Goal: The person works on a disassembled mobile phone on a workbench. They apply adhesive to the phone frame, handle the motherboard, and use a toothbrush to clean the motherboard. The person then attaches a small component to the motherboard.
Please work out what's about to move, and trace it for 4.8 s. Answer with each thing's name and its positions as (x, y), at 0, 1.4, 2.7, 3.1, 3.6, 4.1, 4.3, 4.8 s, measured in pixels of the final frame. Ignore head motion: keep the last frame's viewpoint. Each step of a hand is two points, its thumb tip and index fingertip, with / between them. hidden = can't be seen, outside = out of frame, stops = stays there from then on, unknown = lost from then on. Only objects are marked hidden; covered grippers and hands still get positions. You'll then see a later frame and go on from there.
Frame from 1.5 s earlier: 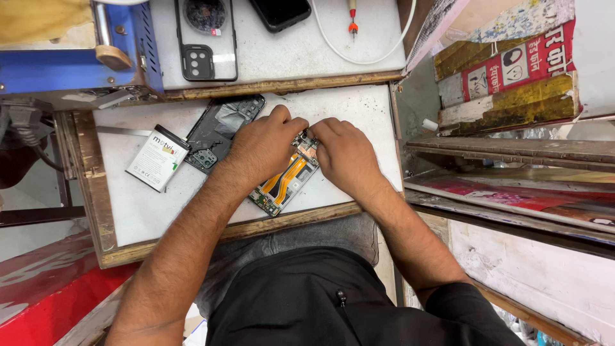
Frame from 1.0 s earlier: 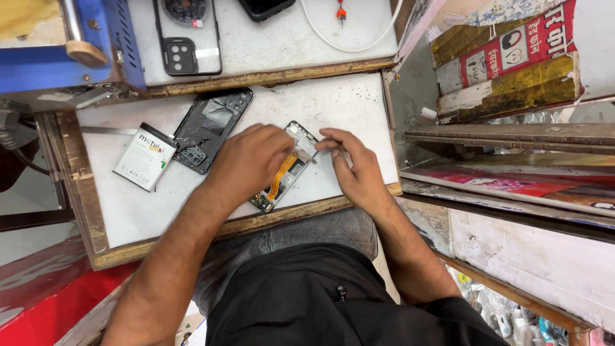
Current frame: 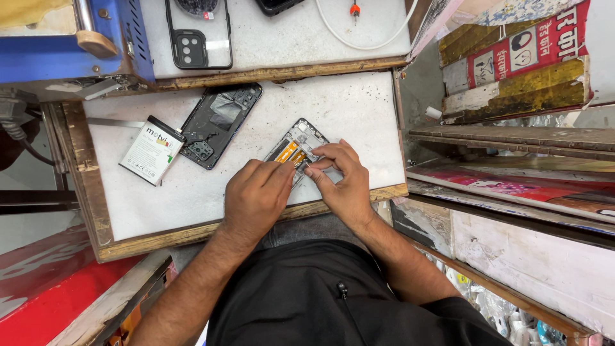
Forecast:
small phone motherboard: (300, 161) (199, 128) stops
left hand: (292, 175)/(290, 162) (270, 175)/(266, 157) (273, 184)/(269, 159) (264, 182)/(262, 155) (266, 181)/(262, 158) (267, 180)/(263, 159) (268, 180)/(262, 157) (272, 173)/(265, 148)
right hand: (306, 170)/(314, 152) (299, 190)/(300, 136) (290, 173)/(285, 150) (283, 195)/(281, 160) (306, 179)/(313, 146) (301, 175)/(305, 141) (317, 172)/(322, 143) (290, 179)/(292, 147)

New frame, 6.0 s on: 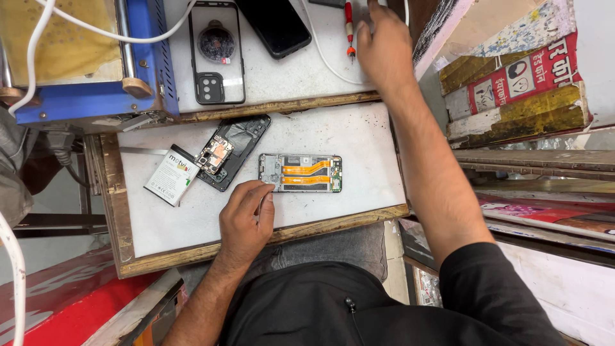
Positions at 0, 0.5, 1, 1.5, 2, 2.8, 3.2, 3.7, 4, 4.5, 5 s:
black and silver glue tube: hidden hidden hidden hidden (380, 43) (266, 223) (265, 207) (220, 192) (242, 198) (253, 200) (269, 224)
small black glue cap: hidden hidden hidden hidden hidden (303, 212) (293, 207) (329, 150) (337, 140) stops
left hand: (269, 196)/(270, 186) (270, 195)/(272, 185) (270, 194)/(272, 184) (269, 193)/(271, 183) (267, 194)/(269, 184) (264, 230)/(260, 211) (266, 213)/(253, 199) (216, 193)/(216, 186) (237, 197)/(238, 192) (251, 199)/(250, 194) (254, 222)/(257, 208)
right hand: (362, 15)/outside outside outside unknown

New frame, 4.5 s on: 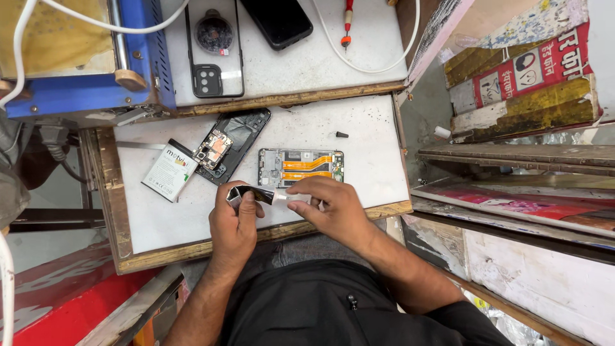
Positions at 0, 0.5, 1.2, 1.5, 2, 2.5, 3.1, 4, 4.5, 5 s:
black and silver glue tube: (254, 195) (269, 221) (208, 209) (216, 222) (227, 194) (267, 172) (308, 163) (307, 166) (205, 195) (202, 191)
left hand: (251, 194)/(250, 189) (254, 218)/(257, 204) (200, 201)/(203, 196) (197, 210)/(212, 204) (234, 201)/(232, 182) (268, 178)/(266, 159) (300, 172)/(301, 153) (292, 176)/(293, 156) (208, 187)/(197, 174) (320, 191)/(316, 161)
right hand: (293, 207)/(292, 194) (291, 224)/(288, 220) (294, 244)/(301, 242) (295, 226)/(290, 218) (292, 162)/(295, 156) (331, 165)/(331, 166) (362, 157)/(356, 160) (364, 157)/(357, 163) (364, 155)/(358, 161) (364, 151)/(359, 159)

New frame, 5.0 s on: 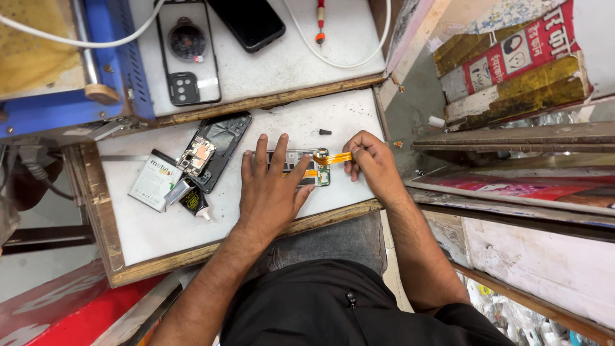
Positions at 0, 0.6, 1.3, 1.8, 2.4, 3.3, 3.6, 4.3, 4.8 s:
left hand: (312, 190)/(306, 160) (310, 199)/(302, 167) (305, 205)/(294, 170) (310, 204)/(300, 168) (288, 215)/(273, 181) (239, 226)/(224, 207) (284, 166)/(275, 144) (278, 168)/(273, 153) (279, 168)/(273, 156)
right hand: (354, 146)/(349, 154) (352, 148)/(348, 156) (353, 149)/(348, 156) (355, 147)/(350, 155) (353, 151)/(346, 156) (331, 167)/(323, 158) (323, 166)/(318, 155) (326, 170)/(315, 157) (319, 180)/(307, 165)

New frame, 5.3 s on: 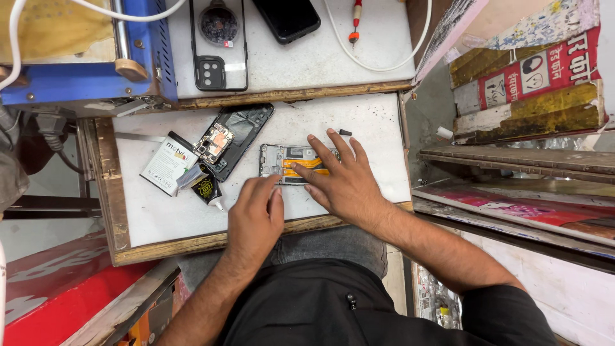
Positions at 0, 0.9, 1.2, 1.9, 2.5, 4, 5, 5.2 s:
left hand: (278, 191)/(277, 176) (288, 197)/(287, 173) (293, 198)/(293, 166) (293, 195)/(282, 156) (296, 194)/(283, 154) (332, 265)/(338, 217) (301, 221)/(301, 211) (305, 207)/(299, 196)
right hand: (308, 192)/(297, 169) (313, 194)/(308, 162) (312, 205)/(306, 174) (298, 204)/(302, 171) (320, 192)/(323, 163) (353, 206)/(328, 235) (327, 191)/(316, 173) (318, 197)/(312, 169)

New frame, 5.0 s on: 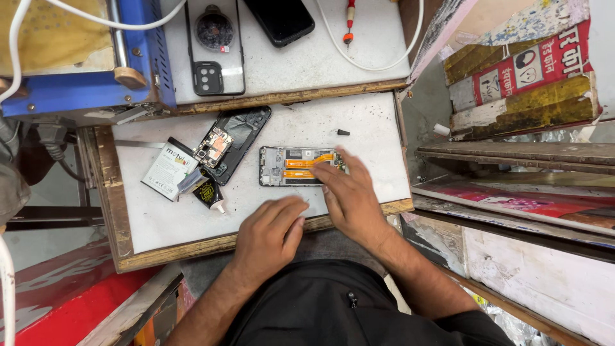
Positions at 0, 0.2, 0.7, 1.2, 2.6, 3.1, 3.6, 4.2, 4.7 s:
left hand: (302, 222)/(302, 211) (306, 208)/(299, 197) (302, 205)/(291, 194) (301, 207)/(291, 195) (304, 193)/(294, 167) (300, 195)/(291, 167) (297, 194)/(287, 167) (226, 198)/(214, 173) (175, 189)/(163, 178)
right hand: (327, 191)/(316, 173) (318, 198)/(312, 170) (315, 203)/(319, 165) (314, 192)/(314, 157) (346, 162)/(329, 152) (307, 204)/(302, 169) (303, 199)/(300, 168) (295, 197)/(295, 164) (302, 197)/(301, 168)

